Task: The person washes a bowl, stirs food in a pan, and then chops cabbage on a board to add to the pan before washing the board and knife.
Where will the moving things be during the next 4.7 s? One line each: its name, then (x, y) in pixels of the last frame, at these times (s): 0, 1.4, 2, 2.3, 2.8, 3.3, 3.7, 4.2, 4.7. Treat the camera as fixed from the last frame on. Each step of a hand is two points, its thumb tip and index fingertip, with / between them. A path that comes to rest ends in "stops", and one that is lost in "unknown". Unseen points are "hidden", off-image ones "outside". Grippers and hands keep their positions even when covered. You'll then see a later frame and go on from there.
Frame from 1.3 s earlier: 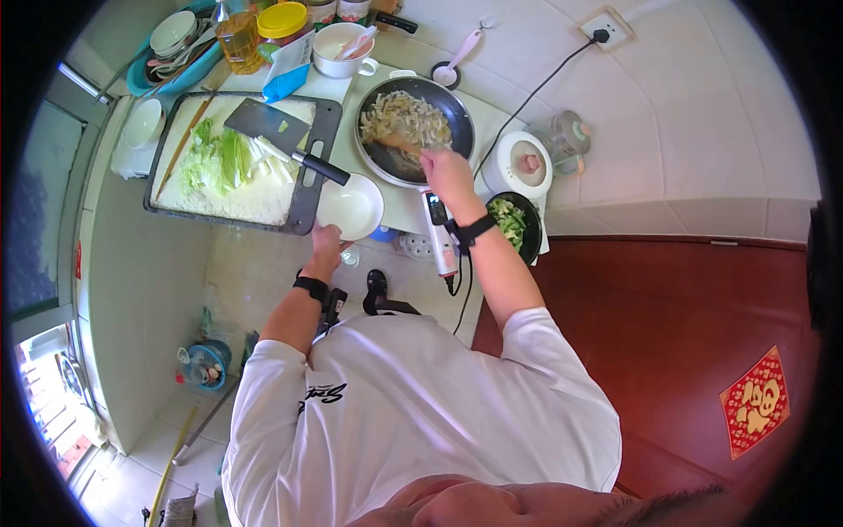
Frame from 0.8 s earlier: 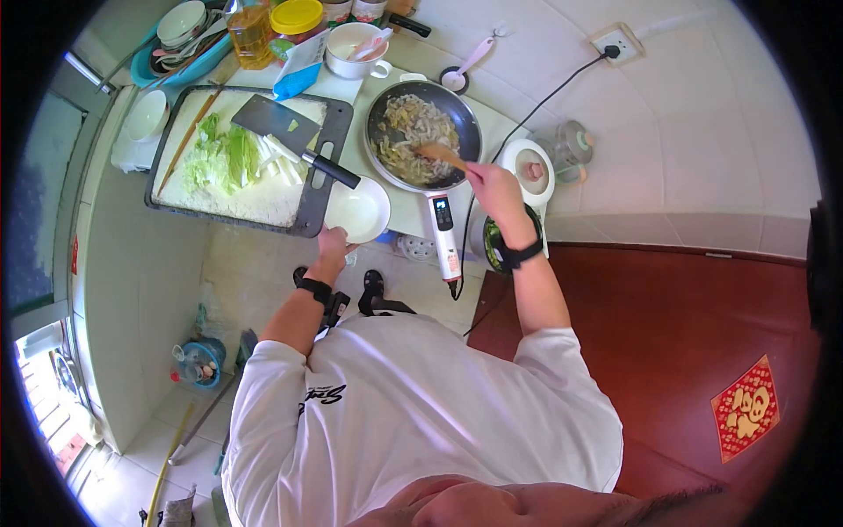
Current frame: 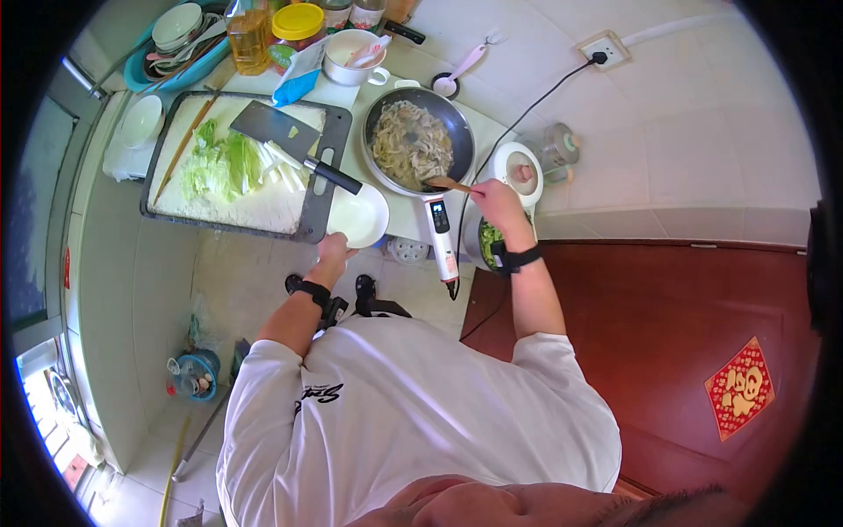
wooden spatula: (452, 184) (442, 179) (412, 160) (412, 151) (432, 130) (441, 135) (460, 142) (466, 148) (464, 160)
right hand: (471, 188)/(470, 185) (461, 186)/(459, 184) (438, 172)/(433, 165) (437, 163)/(432, 156) (444, 140)/(442, 136) (451, 154)/(450, 150) (476, 167)/(475, 160) (483, 171)/(479, 169) (482, 175)/(479, 174)

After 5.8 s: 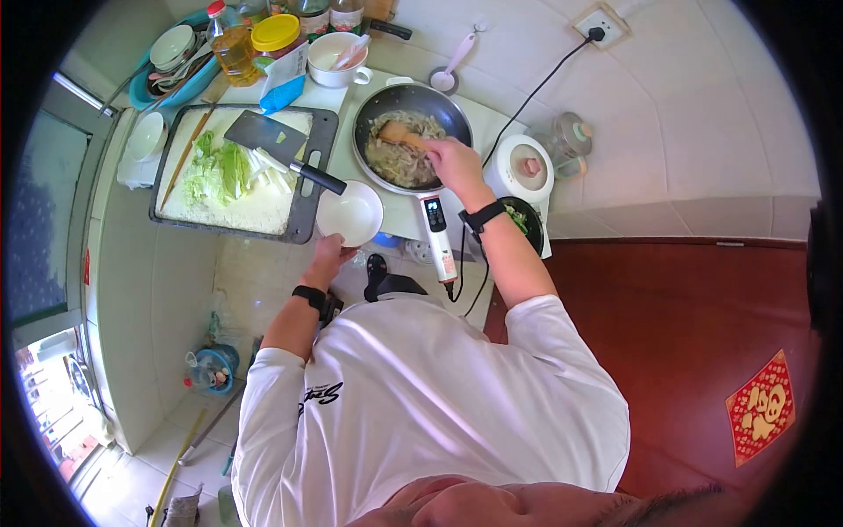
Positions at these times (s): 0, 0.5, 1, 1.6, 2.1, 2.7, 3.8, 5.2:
wooden spatula: (410, 138) (408, 159) (473, 153) (440, 169) (426, 156) (429, 142) (452, 140) (452, 140)
empty white bowl: (349, 213) (350, 213) (349, 213) (350, 213) (349, 213) (349, 213) (360, 186) (360, 186)
left hand: (341, 237)/(348, 231) (342, 238)/(349, 233) (341, 237)/(348, 233) (341, 236)/(349, 232) (341, 236)/(348, 232) (340, 237)/(348, 232) (352, 217)/(351, 216) (222, 197)/(223, 174)
right hand: (429, 153)/(423, 140) (444, 168)/(430, 160) (496, 160)/(490, 156) (467, 161)/(467, 161) (456, 148)/(456, 150) (447, 171)/(456, 158) (436, 216)/(453, 194) (315, 195)/(310, 172)

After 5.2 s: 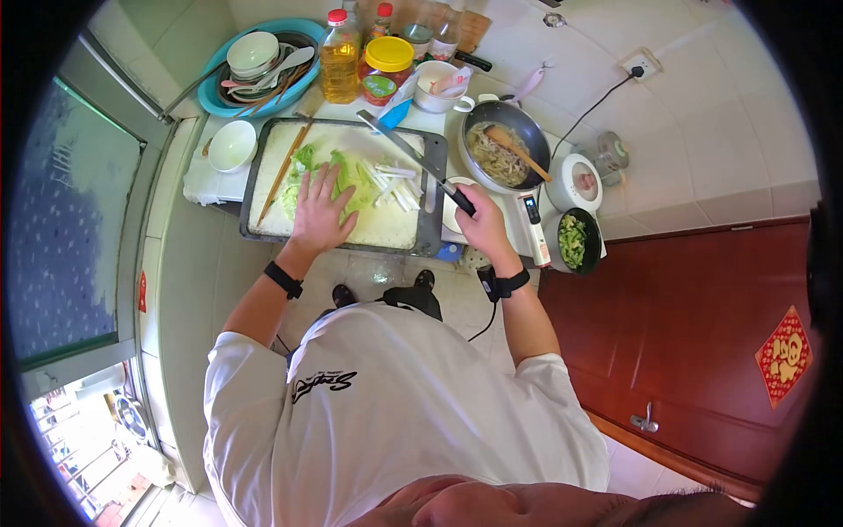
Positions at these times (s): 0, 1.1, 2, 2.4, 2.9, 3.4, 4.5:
cleaver with black handle: (408, 152) (392, 169) (545, 166) (563, 159) (439, 176) (394, 182) (421, 168)
sliced white cabbage stems: (394, 186) (373, 171) (509, 141) (501, 158) stops
left hand: (351, 211)/(350, 188) (409, 176)/(396, 164) (517, 158)/(522, 147) (511, 133)/(514, 125) (377, 156)/(375, 139) (398, 166)/(395, 163) (391, 116)/(376, 106)
right hand: (462, 210)/(455, 190) (442, 224)/(434, 224) (552, 201)/(547, 199) (564, 205)/(560, 202) (484, 214)/(484, 196) (427, 223)/(429, 205) (542, 169)/(546, 165)

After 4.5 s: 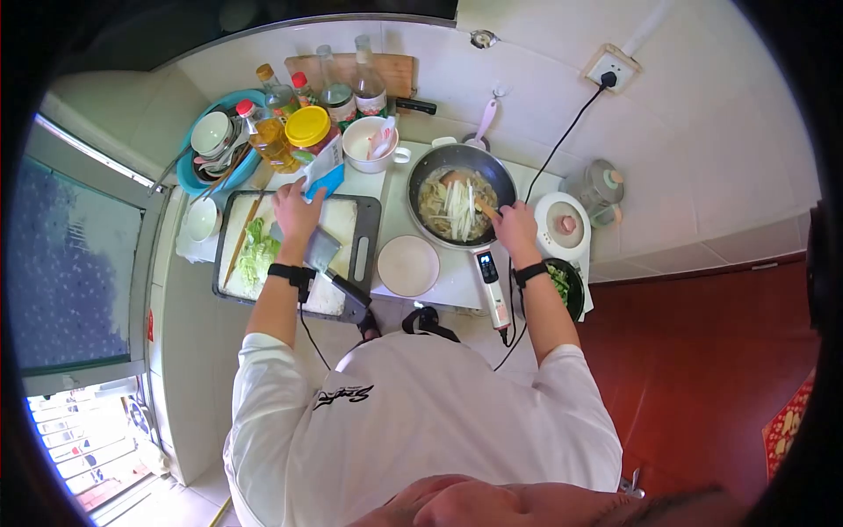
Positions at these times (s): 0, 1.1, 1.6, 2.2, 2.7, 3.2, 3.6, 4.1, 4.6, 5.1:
wooden spatula: (485, 208) (495, 194) (513, 216) (517, 223) (514, 225) (515, 226) (513, 226) (515, 225) (508, 225) (505, 229)
blue and white seasoning bag: (324, 170) (404, 193) (440, 191) (445, 188) (449, 186) (448, 202) (445, 201) (436, 187) (305, 154) (331, 168)
left hand: (314, 189)/(301, 180) (380, 197)/(380, 193) (426, 193)/(419, 195) (434, 188)/(427, 189) (438, 186)/(432, 187) (435, 197)/(431, 198) (432, 199)/(426, 200) (419, 193)/(417, 195) (291, 176)/(295, 167) (319, 177)/(311, 170)
right hand: (497, 220)/(503, 215) (515, 230)/(520, 228) (527, 258)/(533, 257) (529, 265)/(536, 263) (525, 265)/(532, 263) (524, 267)/(532, 264) (523, 266)/(530, 264) (527, 268)/(534, 266) (519, 265)/(527, 263) (515, 267)/(523, 268)

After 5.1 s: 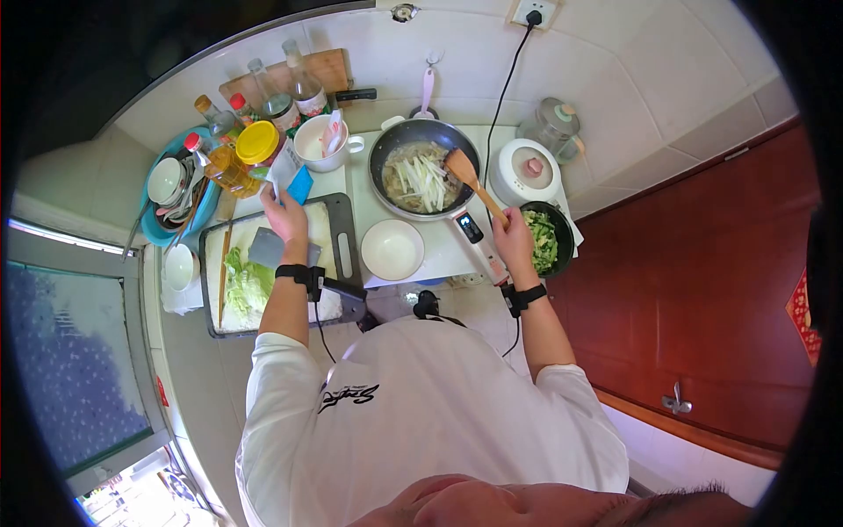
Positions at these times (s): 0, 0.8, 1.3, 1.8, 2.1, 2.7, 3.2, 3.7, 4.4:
wooden spatula: (476, 186) (494, 188) (493, 186) (496, 186) (496, 189) (497, 189) (495, 189) (492, 188) (485, 186)
small clear packet with red label: (333, 134) (329, 123) (396, 143) (410, 164) (414, 162) (415, 161) (413, 150) (297, 118) (334, 135)
left hand: (281, 188)/(271, 184) (327, 130)/(323, 133) (385, 134)/(383, 134) (406, 154)/(402, 154) (409, 153)/(405, 154) (411, 153)/(407, 153) (402, 146)/(400, 146) (281, 127)/(286, 128) (306, 172)/(296, 152)
right hand: (496, 218)/(504, 217) (510, 225)/(517, 223) (509, 222)/(515, 220) (511, 223)/(517, 220) (510, 226)/(517, 223) (511, 226)/(518, 224) (510, 226)/(517, 224) (510, 223)/(517, 220) (504, 215)/(513, 213)

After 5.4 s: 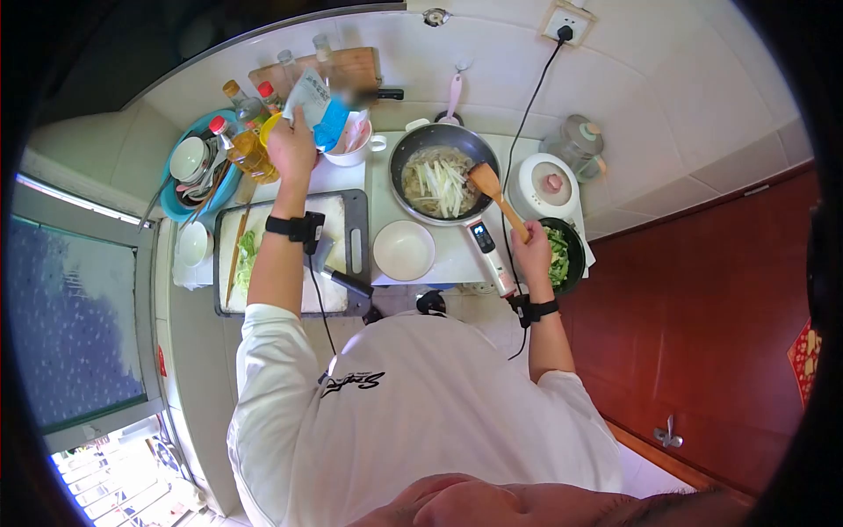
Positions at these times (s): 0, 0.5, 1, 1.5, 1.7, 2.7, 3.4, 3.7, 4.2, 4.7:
wooden spatula: (498, 198) (497, 200) (494, 194) (470, 188) (464, 174) (461, 180) (461, 168) (467, 196) (467, 186) (443, 170)
cleaver with black handle: (333, 273) (333, 273) (302, 251) stops
blue and white seasoning bag: (317, 112) (337, 126) stops
left hand: (302, 108)/(298, 131) (332, 192)/(328, 173) (343, 296)/(355, 278) (288, 292)/(289, 279) (287, 288)/(288, 274) (290, 279)/(288, 265) (300, 272)/(290, 257) (303, 273)/(296, 266) (306, 271)/(302, 271) (307, 272)/(304, 271)
right hand: (514, 231)/(523, 230) (518, 227)/(525, 214) (520, 203)/(521, 193) (488, 197)/(490, 190) (477, 182)/(480, 175) (476, 186)/(478, 183) (477, 180)/(479, 177) (484, 208)/(485, 207) (483, 193)/(484, 190) (461, 182)/(462, 178)

